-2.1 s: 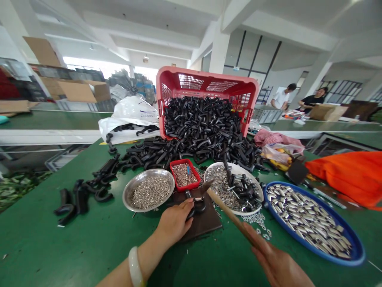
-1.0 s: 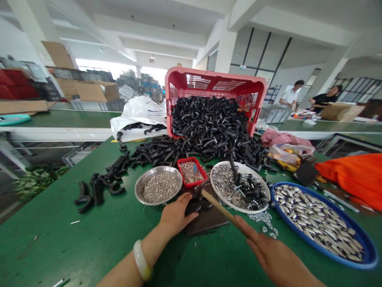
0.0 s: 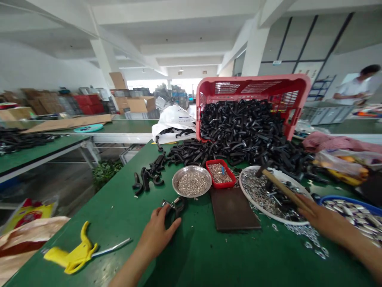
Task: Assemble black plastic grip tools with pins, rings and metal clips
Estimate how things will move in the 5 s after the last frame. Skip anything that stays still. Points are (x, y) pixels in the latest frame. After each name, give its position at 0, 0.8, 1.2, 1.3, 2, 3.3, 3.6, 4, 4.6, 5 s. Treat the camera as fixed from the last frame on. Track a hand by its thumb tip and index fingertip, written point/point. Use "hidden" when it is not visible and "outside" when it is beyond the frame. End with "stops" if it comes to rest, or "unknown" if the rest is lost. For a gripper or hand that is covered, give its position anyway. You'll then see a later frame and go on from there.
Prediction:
wooden-handled hammer: (285, 190) (283, 201) stops
black hand grip tool with spring: (173, 210) (166, 215) stops
metal coil spring: hidden hidden hidden hidden hidden (309, 219) (284, 212) (280, 210) (280, 201) (290, 202)
left hand: (174, 217)/(166, 205) (221, 245)/(224, 233) (229, 233)/(227, 229) (237, 232)/(236, 228) (294, 231)/(293, 224) (281, 216)/(276, 219) (278, 208)/(270, 212) (275, 207)/(266, 211) (261, 199)/(259, 198) (266, 204)/(265, 200)
right hand: (295, 202)/(293, 192) (275, 193)/(271, 187) (326, 209)/(322, 208) (341, 228)/(335, 221) (331, 222)/(332, 216) (303, 219)/(302, 217) (285, 207)/(286, 213) (280, 203)/(282, 211) (281, 201)/(283, 203) (287, 198)/(289, 201)

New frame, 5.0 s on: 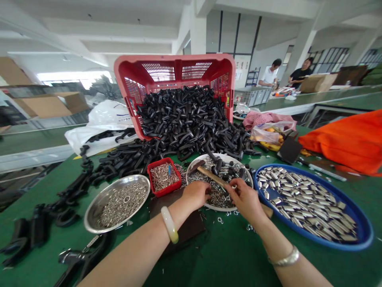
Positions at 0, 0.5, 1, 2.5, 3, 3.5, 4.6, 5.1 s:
black slotted plastic handle: hidden hidden (160, 147) (180, 225) (177, 225) (175, 232) (175, 220) (178, 218)
metal coil spring: (232, 188) (228, 191) (226, 193) (187, 200) (177, 199) (184, 205) (175, 197) (178, 197)
left hand: (212, 198)/(212, 192) (169, 157)/(168, 157) (167, 152)/(164, 148) (182, 199)/(188, 210) (179, 198)/(184, 213) (182, 204)/(184, 222) (174, 197)/(180, 204) (176, 196)/(185, 202)
right hand: (228, 185)/(231, 187) (222, 190)/(223, 193) (220, 192)/(222, 196) (184, 193)/(188, 193) (172, 196)/(179, 197) (173, 196)/(183, 202) (208, 190)/(208, 189) (182, 200)/(177, 196)

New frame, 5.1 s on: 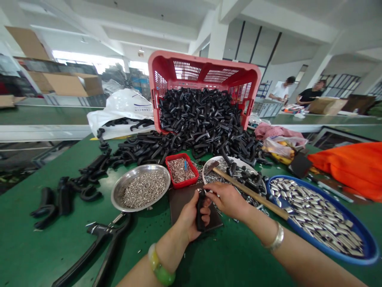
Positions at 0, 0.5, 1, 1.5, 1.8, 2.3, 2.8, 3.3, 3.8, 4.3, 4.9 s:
black slotted plastic handle: (200, 210) (197, 214) (195, 213) (196, 214) (196, 212) (191, 215) (187, 211) (188, 209) (191, 199) (188, 197) (192, 203)
metal coil spring: (201, 191) (196, 192) (199, 192) (200, 193) (199, 191) (195, 186) (195, 185) (195, 185) (192, 183) (190, 180) (195, 184)
adjusting screw with black knob: hidden hidden hidden hidden hidden (207, 192) (192, 203) (196, 206) (203, 191) (201, 187) (203, 192)
left hand: (199, 190)/(207, 197) (202, 191)/(203, 194) (201, 191)/(204, 195) (202, 191)/(204, 195) (201, 191)/(203, 195) (194, 191)/(201, 199) (190, 204)/(195, 204) (196, 205)/(199, 201) (200, 187)/(197, 192) (199, 183)/(194, 190) (200, 185)/(198, 193)
right hand: (208, 194)/(202, 190) (208, 194)/(205, 191) (249, 183)/(248, 182) (246, 174)/(243, 172) (239, 171)/(241, 170) (213, 188)/(207, 188) (205, 222)/(191, 211) (203, 213)/(198, 194) (205, 193)/(205, 191) (204, 184)/(205, 202) (205, 186)/(208, 201)

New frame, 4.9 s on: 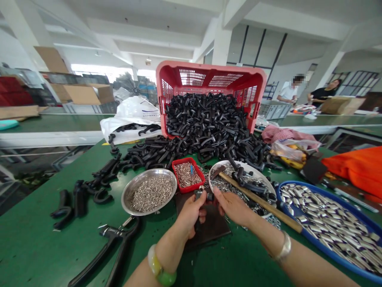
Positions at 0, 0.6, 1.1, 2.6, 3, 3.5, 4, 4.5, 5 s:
wooden-handled hammer: (255, 198) (255, 198) (249, 193) (268, 211) (254, 232) (247, 224) (261, 208) (274, 194) (274, 194)
black slotted plastic handle: (198, 207) (197, 206) (189, 205) (199, 206) (195, 203) (194, 202) (196, 202) (196, 192) (209, 213)
metal coil spring: (201, 188) (206, 197) (209, 204) (209, 202) (210, 202) (210, 200) (210, 202) (207, 183) (211, 183)
adjusting screw with black knob: (209, 196) (204, 212) (200, 213) (202, 210) (203, 208) (203, 207) (204, 208) (207, 197) (222, 213)
left hand: (206, 190)/(205, 197) (210, 222)/(201, 206) (189, 167)/(188, 166) (206, 196)/(204, 197) (207, 216)/(197, 198) (206, 215)/(196, 199) (206, 215)/(195, 198) (214, 210)/(193, 190) (104, 202)/(102, 194)
right hand: (212, 191)/(214, 206) (210, 203)/(206, 200) (256, 193)/(257, 187) (276, 231)/(267, 207) (272, 248)/(254, 222) (262, 242)/(248, 223) unknown

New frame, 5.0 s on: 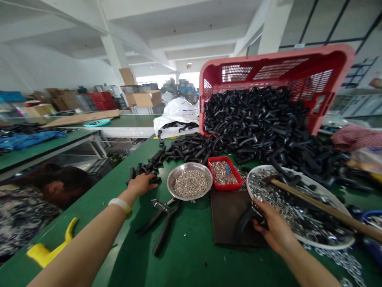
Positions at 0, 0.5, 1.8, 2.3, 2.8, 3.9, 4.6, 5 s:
black slotted plastic handle: (246, 218) (244, 213) (253, 232) (251, 234) (232, 213) (224, 214) stops
black curved plastic handle: (153, 180) (197, 177) (270, 206) (264, 204) (244, 195) (244, 196) (244, 196) (252, 197)
metal coil spring: (251, 187) (257, 188) (255, 201) (249, 200) (243, 205) (247, 206) stops
adjusting screw with black knob: (263, 222) hidden hidden hidden (241, 222) (243, 224) stops
left hand: (155, 183)/(154, 177) (182, 155)/(189, 160) (246, 187)/(248, 201) (243, 186)/(246, 197) (250, 234)/(235, 192) (223, 170)/(221, 170) (234, 197)/(236, 198) (237, 200)/(238, 198)
right hand: (254, 198)/(256, 205) (251, 190)/(252, 193) (250, 205)/(244, 202) (241, 200)/(247, 208) (244, 179)/(245, 188) (245, 183)/(241, 184) (262, 204)/(257, 203) (252, 200)/(252, 203)

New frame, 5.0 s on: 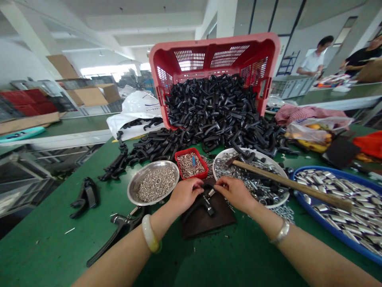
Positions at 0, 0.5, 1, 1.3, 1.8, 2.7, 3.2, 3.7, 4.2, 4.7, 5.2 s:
black slotted plastic handle: (195, 207) (198, 204) (200, 204) (200, 206) (191, 202) (193, 189) stops
black curved plastic handle: (204, 187) (207, 188) (204, 189) (195, 190) (197, 229) (189, 213) (185, 214) (188, 215) (187, 216) (185, 220) (184, 223)
small blue-handled pick tool: (193, 160) (193, 160) (193, 160) (193, 160) (193, 160) (191, 158) (211, 175) (218, 180) (211, 181) (209, 182) (203, 154)
left hand: (203, 190)/(205, 186) (203, 190)/(203, 191) (206, 196)/(202, 195) (212, 219)/(203, 195) (208, 188)/(202, 206) (198, 190)/(193, 181) (198, 188)/(194, 182) (198, 188)/(194, 182) (198, 188)/(193, 182) (197, 189)/(194, 182) (195, 187)/(192, 178)
right hand: (216, 185)/(217, 188) (217, 184)/(217, 186) (215, 187)/(215, 188) (224, 197)/(213, 187) (219, 195)/(215, 192) (189, 160)/(191, 159) (209, 178)/(211, 175) (209, 182)/(215, 180) (203, 184)/(206, 180) (205, 186)/(206, 184) (199, 157)/(203, 157)

